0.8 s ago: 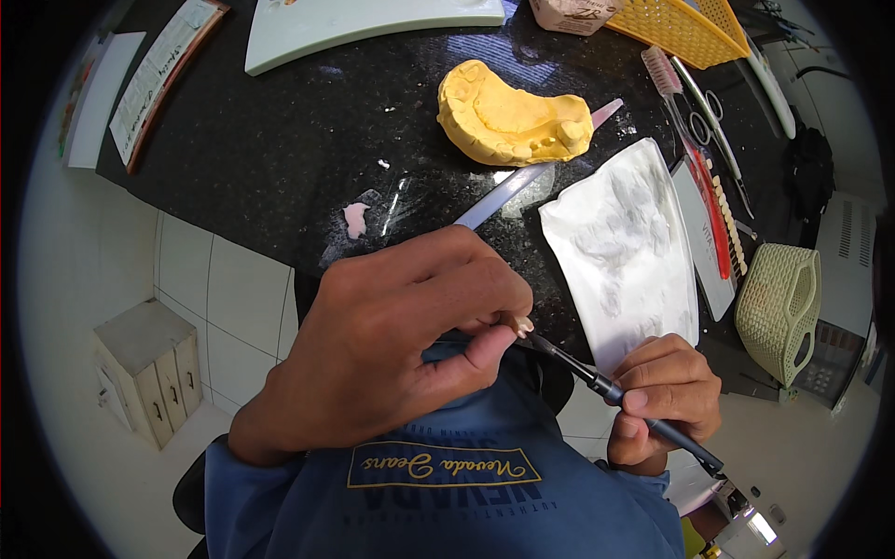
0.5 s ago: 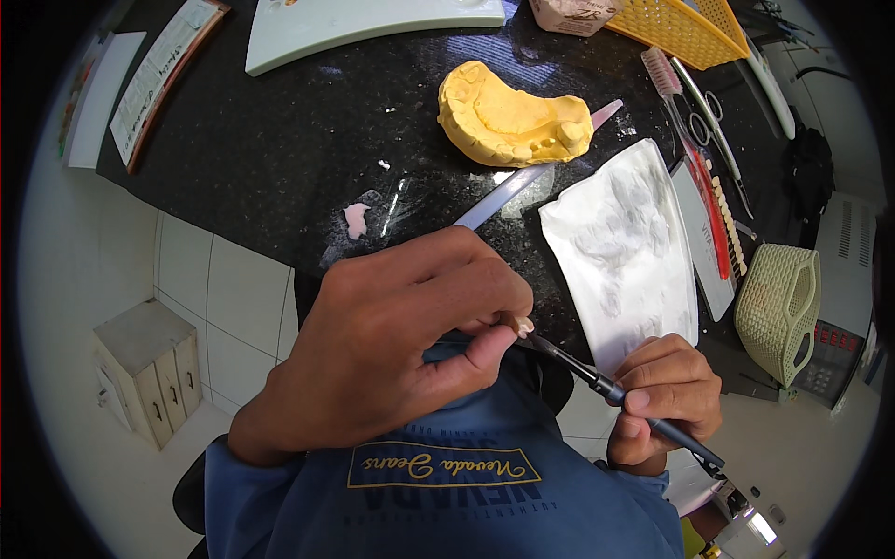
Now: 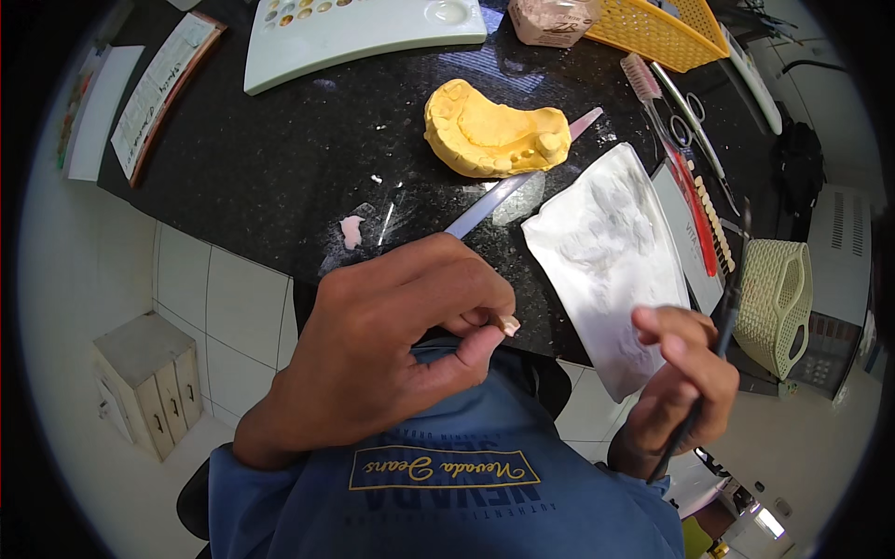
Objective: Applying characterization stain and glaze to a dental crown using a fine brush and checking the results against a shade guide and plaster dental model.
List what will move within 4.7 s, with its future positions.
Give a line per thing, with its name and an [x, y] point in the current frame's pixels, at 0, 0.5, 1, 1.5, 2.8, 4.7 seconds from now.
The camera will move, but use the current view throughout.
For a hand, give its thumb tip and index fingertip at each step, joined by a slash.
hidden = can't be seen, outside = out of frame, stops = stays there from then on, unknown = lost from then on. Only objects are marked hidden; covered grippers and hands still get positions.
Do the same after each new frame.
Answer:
small dental crown: [509, 324] [504, 308] [506, 308] [509, 309] [318, 247] hidden
fine brush with dark handle: [726, 324] [644, 257] [613, 277] [641, 284] [456, 314] [427, 338]
white paper tissue: [610, 259] [602, 230] [570, 253] [572, 245] [523, 227] [523, 227]
left hand: [474, 330]/[494, 313] [473, 320]/[491, 296] [479, 317]/[488, 289] [477, 324]/[490, 294] [308, 262]/[304, 230] unknown
right hand: [638, 370]/[662, 345] [581, 302]/[580, 261] [541, 342]/[538, 302] [564, 324]/[565, 293] [434, 318]/[460, 299] [406, 375]/[434, 348]

